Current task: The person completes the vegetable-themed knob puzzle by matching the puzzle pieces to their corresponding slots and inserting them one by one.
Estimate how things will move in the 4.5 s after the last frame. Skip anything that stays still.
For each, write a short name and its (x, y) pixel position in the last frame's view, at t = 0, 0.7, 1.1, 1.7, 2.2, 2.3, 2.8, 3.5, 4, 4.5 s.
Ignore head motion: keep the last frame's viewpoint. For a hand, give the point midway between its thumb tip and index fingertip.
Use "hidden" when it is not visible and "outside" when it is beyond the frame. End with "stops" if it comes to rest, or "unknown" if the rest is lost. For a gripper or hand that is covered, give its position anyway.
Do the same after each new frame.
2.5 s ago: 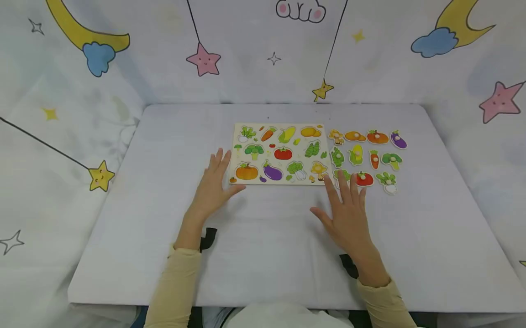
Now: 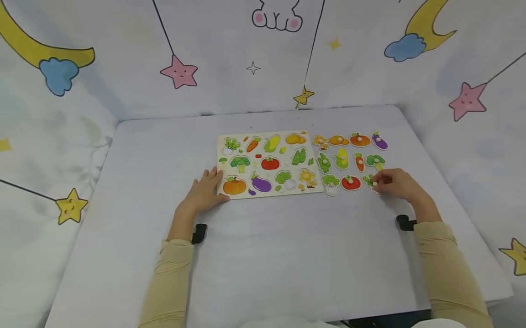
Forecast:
white radish puzzle piece: (374, 183) (334, 162) (259, 141) (229, 147) stops
right hand: (376, 186) (334, 161) (262, 142) (234, 146) (231, 149) (231, 149) (233, 145) (307, 172) (354, 180) (354, 183)

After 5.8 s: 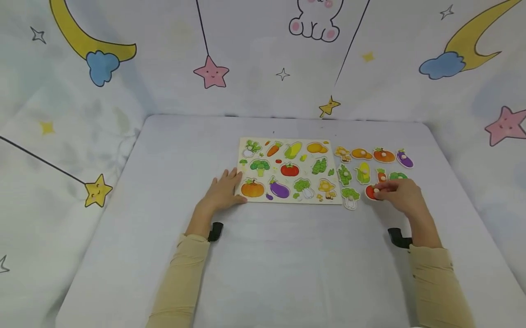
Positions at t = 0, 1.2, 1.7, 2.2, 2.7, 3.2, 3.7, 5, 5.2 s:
red tomato puzzle piece: (375, 192) (290, 170) stops
right hand: (377, 191) (293, 167) (291, 170) (297, 172) (344, 180) (358, 196) (354, 199) (355, 195) (351, 192)

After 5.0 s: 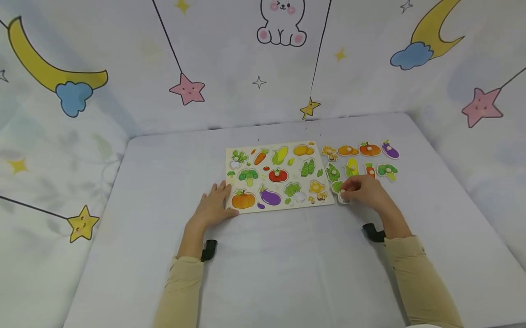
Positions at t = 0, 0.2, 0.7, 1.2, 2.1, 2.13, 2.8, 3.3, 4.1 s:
green and white cabbage puzzle piece: (340, 191) (336, 188) (302, 188) (295, 192) stops
right hand: (343, 193) (339, 191) (306, 190) (297, 194) (301, 193) (303, 192) (396, 167) (392, 172) (397, 168)

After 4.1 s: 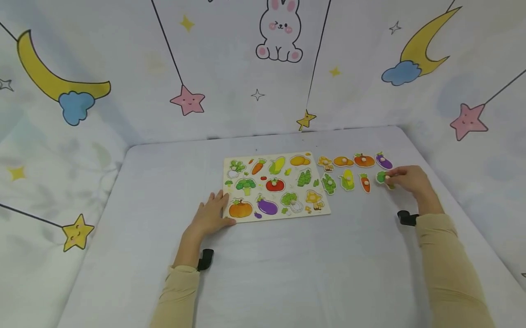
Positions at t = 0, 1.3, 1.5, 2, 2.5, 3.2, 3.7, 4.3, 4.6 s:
green broccoli puzzle piece: (385, 179) (248, 181) (242, 183) stops
right hand: (390, 178) (251, 181) (245, 182) (245, 187) (253, 185) (357, 178) (366, 186) (367, 182) (364, 176)

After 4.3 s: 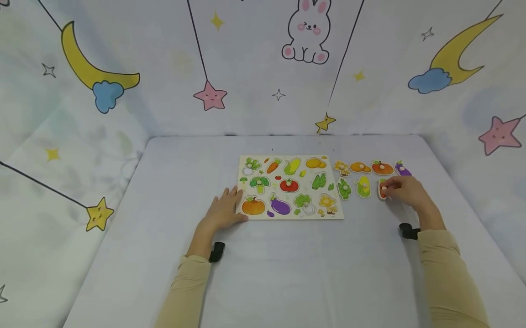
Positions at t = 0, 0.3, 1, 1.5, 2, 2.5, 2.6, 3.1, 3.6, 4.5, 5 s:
orange carrot puzzle piece: (383, 190) (380, 183) (323, 167) (274, 165) stops
right hand: (384, 190) (382, 183) (325, 167) (278, 162) (273, 166) (274, 168) (274, 168) (284, 163) (335, 172) (365, 185) (367, 185)

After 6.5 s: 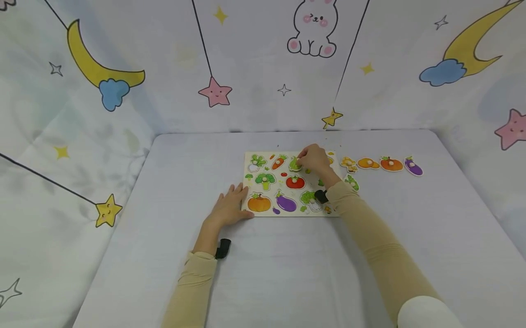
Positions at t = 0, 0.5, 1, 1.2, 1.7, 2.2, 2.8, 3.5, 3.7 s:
green pea pods puzzle piece: (353, 183) (353, 183) (353, 183) (353, 183) (353, 183) (351, 185) (352, 184) (331, 176) (325, 177)
right hand: (300, 161) (299, 163) (308, 159) (326, 161) (355, 181) (353, 184) (354, 184) (334, 175) (329, 175)

